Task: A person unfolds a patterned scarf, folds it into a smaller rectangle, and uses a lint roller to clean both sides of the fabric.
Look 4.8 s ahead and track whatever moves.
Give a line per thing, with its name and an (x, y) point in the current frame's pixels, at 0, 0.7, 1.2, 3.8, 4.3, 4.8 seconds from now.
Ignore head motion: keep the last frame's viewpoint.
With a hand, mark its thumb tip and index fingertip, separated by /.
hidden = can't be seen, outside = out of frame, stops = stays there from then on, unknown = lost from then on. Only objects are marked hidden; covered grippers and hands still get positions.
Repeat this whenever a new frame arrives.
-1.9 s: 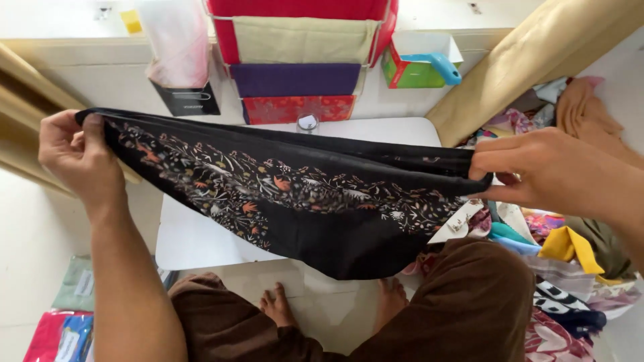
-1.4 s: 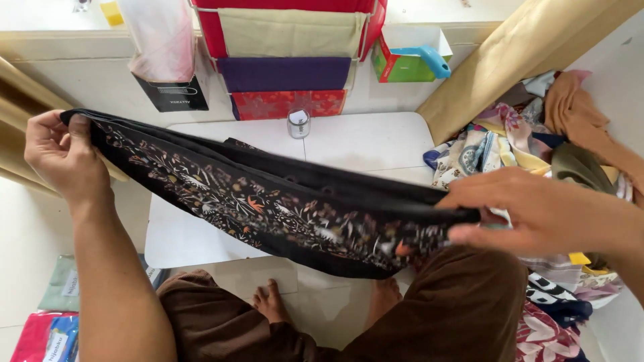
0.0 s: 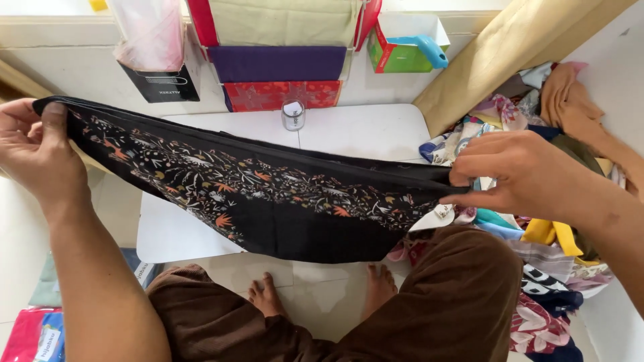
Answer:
black floral scarf: (277, 193) (250, 195) (254, 197) (310, 172) (277, 110) (315, 198)
left hand: (53, 104)/(42, 107) (64, 107)/(52, 111) (56, 101)/(42, 106) (55, 60)/(43, 61) outside (146, 262)/(151, 256)
right hand: (450, 202)/(468, 185) (431, 234)/(427, 218) (425, 279)/(439, 270) (531, 62)/(521, 53) unknown

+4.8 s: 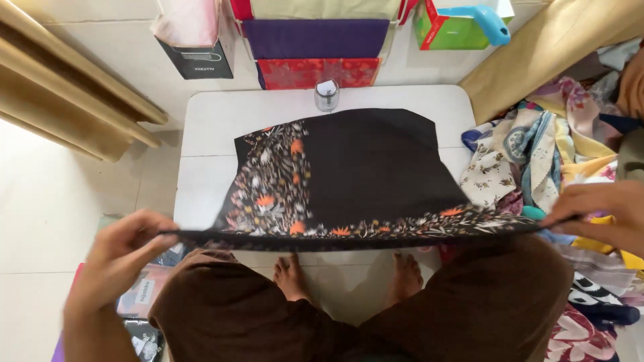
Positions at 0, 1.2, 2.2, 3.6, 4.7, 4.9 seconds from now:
black floral scarf: (342, 186) (344, 183) (343, 155) stops
blue lint roller: (477, 17) (477, 17) (477, 17) (426, 133) (437, 161) (415, 170)
left hand: (172, 242)/(177, 236) (242, 140)/(236, 138) (289, 179)/(278, 132) (256, 190)/(260, 161) (237, 202)/(247, 191) (227, 198)/(242, 194)
right hand: (552, 229)/(536, 223) (436, 135)/(434, 129) (402, 182)/(394, 128) (439, 148)/(443, 137) (475, 175)/(448, 157) (451, 174)/(423, 162)

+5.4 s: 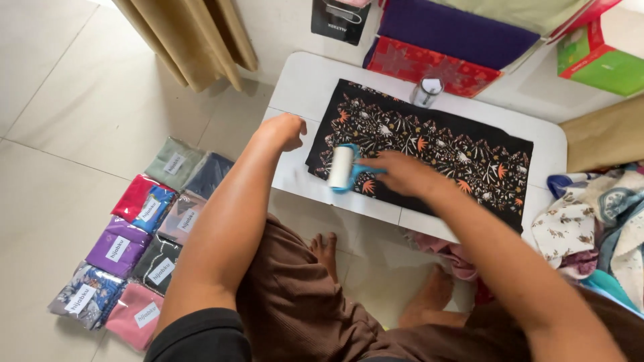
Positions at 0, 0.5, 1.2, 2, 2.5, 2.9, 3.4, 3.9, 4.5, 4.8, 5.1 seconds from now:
black floral scarf: (423, 154) (423, 154) (425, 156) (421, 152) (412, 157) (410, 159) (400, 166) (411, 163) (408, 162) (417, 160) (410, 163)
blue lint roller: (350, 168) (405, 159) outside hidden hidden outside outside stops
left hand: (298, 144)/(304, 135) (280, 158)/(283, 146) (330, 97)/(336, 93) (338, 101)/(345, 86) (337, 102)/(341, 89) (336, 103)/(341, 87) (333, 104)/(338, 91) (340, 90)/(341, 87) (333, 76)/(335, 72) (359, 106)/(363, 95) (338, 168)/(351, 127)
right hand: (382, 179)/(360, 165) (440, 161)/(415, 150) outside unknown

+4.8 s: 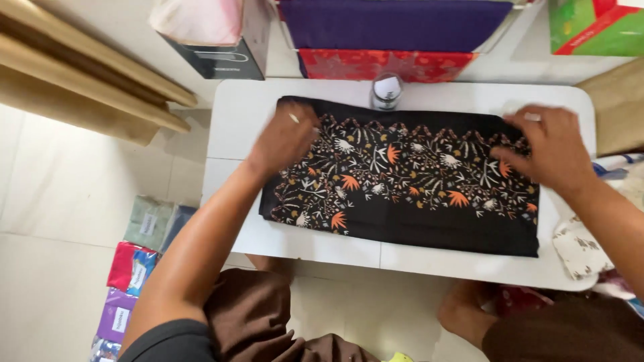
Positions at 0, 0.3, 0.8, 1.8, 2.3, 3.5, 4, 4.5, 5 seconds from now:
black floral scarf: (402, 176) (390, 183) stops
blue lint roller: outside outside outside outside outside (275, 147) (437, 150) (531, 171) (504, 133)
left hand: (314, 139)/(316, 124) (307, 213)/(315, 158) (307, 232)/(313, 172) (330, 217)/(341, 170) (311, 208)/(315, 187) (296, 222)/(298, 202) (290, 221)/(294, 202) (287, 222)/(289, 198) (285, 223)/(287, 194)
right hand: (496, 157)/(507, 117) (467, 231)/(465, 167) (479, 242)/(473, 179) (521, 114)/(545, 82) outside (308, 139)/(291, 124) (477, 142)/(452, 128) (559, 174)/(562, 160) (523, 143)/(529, 134)

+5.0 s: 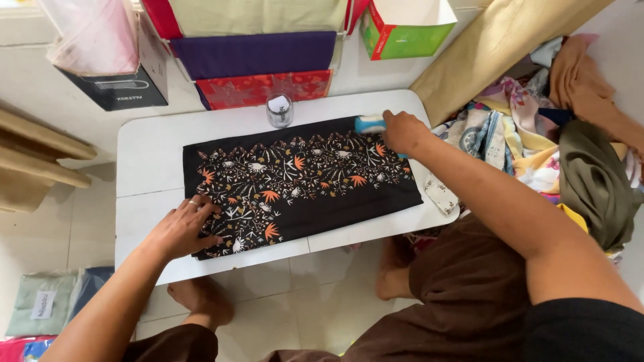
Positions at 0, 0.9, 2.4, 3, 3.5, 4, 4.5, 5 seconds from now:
blue lint roller: (374, 125) (403, 200) (316, 163) (202, 193) (228, 166) (297, 158) (394, 138) (417, 171)
left hand: (218, 240)/(216, 212) (214, 246)/(215, 209) (208, 239)/(206, 212) (221, 229)/(216, 207) (239, 239)/(234, 218) (239, 236)/(236, 200) (234, 242)/(231, 209) (224, 252)/(221, 205)
right hand: (390, 132)/(393, 126) (415, 190)/(414, 186) (337, 155)/(327, 150) (280, 167)/(266, 162) (247, 166)/(232, 159) (322, 154)/(311, 149) (420, 140)/(408, 133) (443, 168)/(428, 160)

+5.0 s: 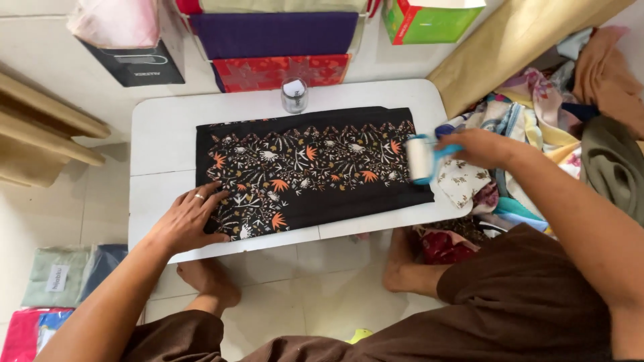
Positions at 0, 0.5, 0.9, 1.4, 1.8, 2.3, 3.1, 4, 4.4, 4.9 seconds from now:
blue lint roller: (427, 158) (367, 190) (227, 225) (352, 193) (425, 166) (387, 113) (384, 112) (338, 132) (322, 160) (293, 163)
left hand: (229, 241)/(225, 193) (213, 217)/(214, 195) (200, 207)/(205, 181) (205, 232)/(209, 193) (212, 225)/(210, 189) (228, 235)/(226, 197) (228, 234)/(226, 196) (228, 232)/(224, 190) (227, 233)/(215, 187) (226, 238)/(214, 191)
right hand: (454, 156)/(438, 147) (396, 190)/(380, 182) (252, 219)/(233, 215) (379, 196)/(363, 188) (453, 179)/(445, 166) (397, 127)/(402, 120) (393, 125)/(401, 117) (351, 149)/(358, 140) (340, 171)/(340, 161) (315, 170)/(312, 158)

